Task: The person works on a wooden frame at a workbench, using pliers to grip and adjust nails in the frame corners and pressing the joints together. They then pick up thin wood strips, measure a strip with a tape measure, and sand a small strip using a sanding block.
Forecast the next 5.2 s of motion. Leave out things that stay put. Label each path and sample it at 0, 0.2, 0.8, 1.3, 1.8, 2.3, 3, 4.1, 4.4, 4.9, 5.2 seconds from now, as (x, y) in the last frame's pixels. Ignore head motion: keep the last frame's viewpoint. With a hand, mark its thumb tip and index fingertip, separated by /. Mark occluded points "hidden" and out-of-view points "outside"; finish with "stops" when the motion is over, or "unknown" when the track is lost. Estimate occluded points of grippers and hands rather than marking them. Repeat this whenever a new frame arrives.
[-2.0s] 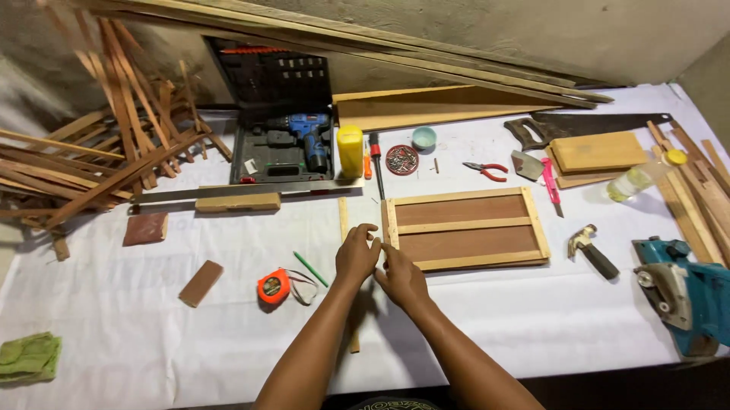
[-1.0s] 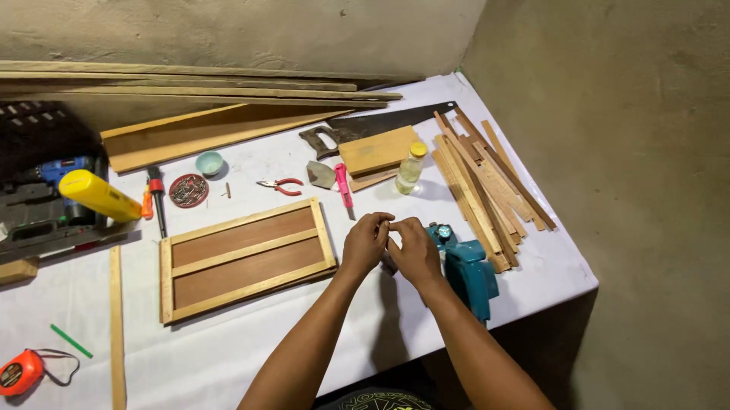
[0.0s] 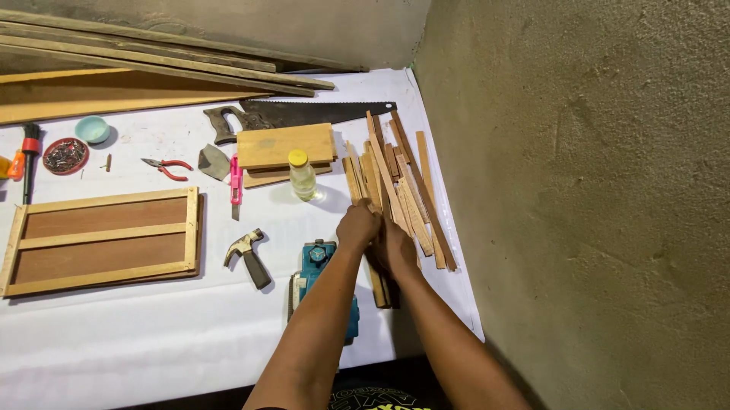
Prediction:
long dark brown wood strip: hidden hidden hidden (373, 206) (380, 218) (377, 218) (378, 222) (379, 224) (378, 224) (371, 212) (373, 220)
left hand: (375, 212)/(365, 201) (385, 211)/(376, 196) (393, 202)/(384, 194) (352, 221)/(344, 204) (380, 211)/(367, 197) (383, 223)/(374, 212) (382, 231)/(378, 214) (379, 212)/(376, 198) (377, 233)/(372, 206) (382, 208)/(379, 200) (393, 210)/(396, 200)
right hand: (373, 235)/(381, 220) (391, 226)/(391, 211) (388, 225)/(387, 219) (378, 250)/(389, 231) (394, 238)/(393, 223) (402, 241)/(409, 228) (393, 239)/(406, 234) (406, 231)/(411, 214) (396, 243)/(406, 217) (407, 226)/(416, 210) (403, 220)/(396, 226)

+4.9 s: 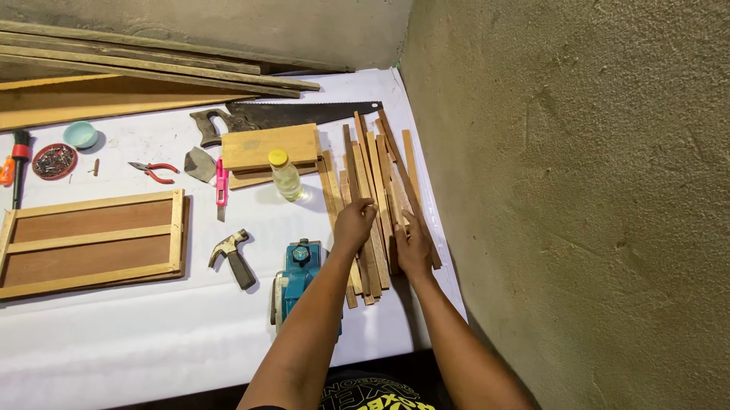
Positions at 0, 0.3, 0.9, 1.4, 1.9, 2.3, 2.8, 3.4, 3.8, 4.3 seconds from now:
short light wood strip: (397, 207) (392, 211) (382, 208) (385, 206) (365, 203) (293, 210) (226, 237) (163, 250) (84, 266) (38, 276)
left hand: (374, 207)/(371, 199) (385, 209)/(388, 199) (379, 196)/(377, 194) (384, 196)/(381, 192) (355, 194)/(358, 194) (280, 207)/(285, 201) (228, 239)/(237, 224) (166, 251)/(180, 238) (91, 266)/(109, 256) (46, 275)/(66, 267)
right hand: (398, 225)/(407, 209) (394, 218)/(388, 224) (390, 217)/(386, 212) (391, 214)/(386, 219) (375, 223)/(375, 207) (305, 232)/(311, 213) (223, 265)/(236, 248) (152, 276)/(170, 260) (70, 288)/(91, 274) (24, 298)/(47, 285)

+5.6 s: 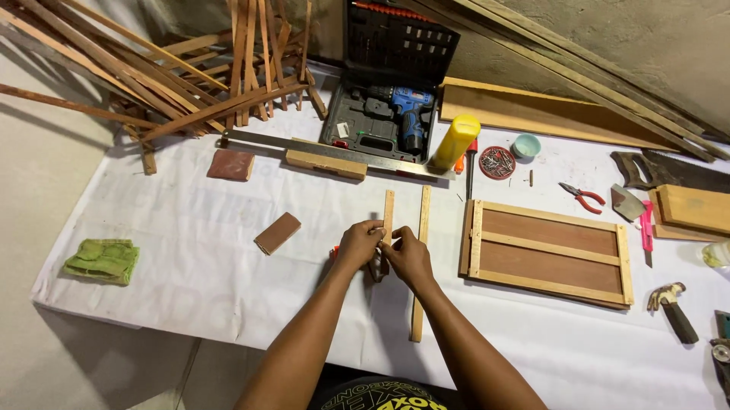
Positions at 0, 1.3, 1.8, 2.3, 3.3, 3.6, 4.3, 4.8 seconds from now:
short light wood strip: (387, 231) (318, 235) (318, 235) (318, 235) (320, 241) (321, 242) (329, 250) (334, 256)
brown rectangular sanding block: (277, 232) (277, 232) (277, 232) (277, 232) (277, 232) (277, 232) (288, 223) (300, 229)
orange tape measure: (335, 253) (346, 258) (383, 198) (390, 188) stops
green pencil: (381, 252) (381, 252) (381, 252) (381, 252) (373, 210) (383, 207) stops
left hand: (384, 231)/(383, 225) (344, 276)/(355, 234) (380, 208)/(386, 173) (376, 215)/(375, 185) (365, 218)/(366, 206) (327, 240)/(318, 230) (295, 239)/(282, 217) (300, 231)/(302, 220)
right hand: (380, 244)/(396, 237) (355, 271)/(354, 241) (387, 208)/(388, 177) (386, 220)/(390, 201) (384, 221)/(385, 214) (333, 245)/(330, 237) (305, 236)/(301, 219) (310, 241)/(301, 216)

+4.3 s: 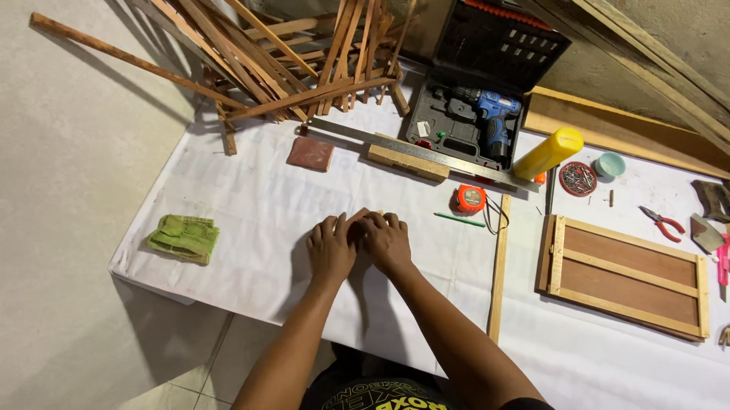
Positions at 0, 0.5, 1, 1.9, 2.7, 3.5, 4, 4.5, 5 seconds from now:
short light wood strip: (391, 257) (395, 264) (381, 245) (383, 253) (387, 239) (369, 238) (382, 243) (370, 242) (380, 242)
brown rectangular sanding block: (354, 223) (363, 231) (381, 260) (376, 227) (382, 248) (397, 243) (359, 247) (396, 252) (352, 248)
left hand: (353, 240)/(344, 216) (356, 231)/(357, 220) (382, 274)/(364, 231) (397, 284)/(356, 224) (366, 260)/(366, 248) (343, 268)/(345, 238) (339, 279)/(349, 241) (328, 271)/(336, 240) (330, 266)/(342, 239)
right hand: (365, 239)/(363, 220) (371, 244)/(367, 218) (392, 264)/(381, 245) (384, 237)/(374, 214) (387, 264)/(383, 239) (393, 260)/(403, 239) (355, 265)/(363, 240) (397, 267)/(400, 244) (349, 262)/(355, 240)

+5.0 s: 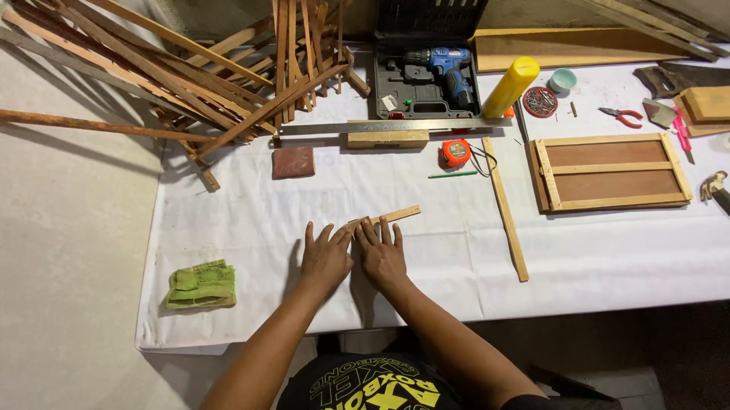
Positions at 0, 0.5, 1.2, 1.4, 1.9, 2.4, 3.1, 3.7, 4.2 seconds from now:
short light wood strip: (383, 219) (366, 226) (386, 221) (371, 224) (384, 215) (372, 222) (387, 218) (372, 220) (378, 220)
brown rectangular sanding block: (363, 231) (400, 223) (363, 230) (392, 224) (365, 226) (395, 220) (363, 229) (388, 221) hidden
left hand: (346, 256)/(348, 229) (323, 261)/(329, 236) (345, 270)/(349, 234) (329, 265)/(334, 234) (345, 265)/(348, 227) (328, 261)/(335, 233) (343, 250)/(350, 232) (333, 254)/(337, 232) (358, 244)/(344, 222)
right hand: (362, 247)/(359, 226) (408, 237)/(399, 215) (372, 244)/(365, 222) (398, 241)/(390, 218) (371, 243)/(365, 220) (401, 237)/(393, 214) (370, 246)/(361, 223) (393, 237)/(388, 215) (363, 249)/(361, 217)

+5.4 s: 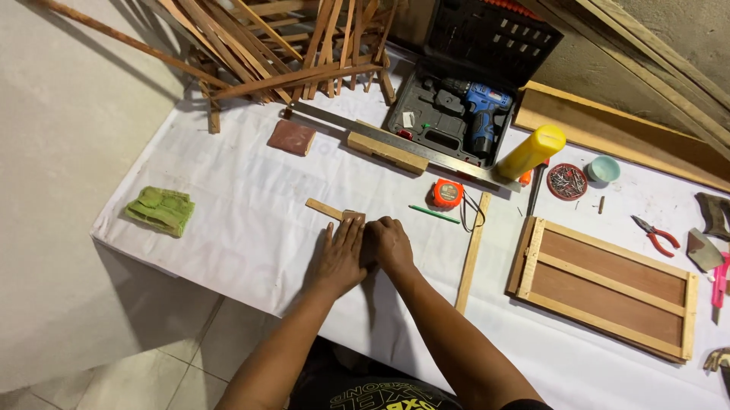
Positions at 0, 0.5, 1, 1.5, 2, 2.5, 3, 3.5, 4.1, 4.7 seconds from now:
short light wood strip: (342, 216) (335, 214) (334, 215) (348, 220) (332, 215) (351, 221) (331, 218) (343, 221) (352, 216) (327, 209)
brown rectangular sanding block: (352, 227) (304, 205) (343, 228) (315, 213) (341, 228) (315, 217) (342, 230) (319, 219) (322, 214) (334, 220)
left hand: (364, 265)/(360, 223) (332, 250)/(314, 200) (355, 272)/(351, 223) (335, 259)/(325, 207) (346, 273)/(350, 224) (332, 263)/(326, 212) (351, 275)/(355, 226) (330, 267)/(330, 216) (335, 257)/(335, 206) (343, 266)/(347, 217)
right hand: (373, 237)/(369, 227) (366, 233)/(362, 223) (366, 232)/(362, 224) (380, 235)/(377, 228) (364, 236)/(362, 224) (380, 236)/(380, 227) (366, 235)/(370, 230) (376, 239)/(379, 232) (384, 232)/(389, 226) (362, 225)/(364, 219)

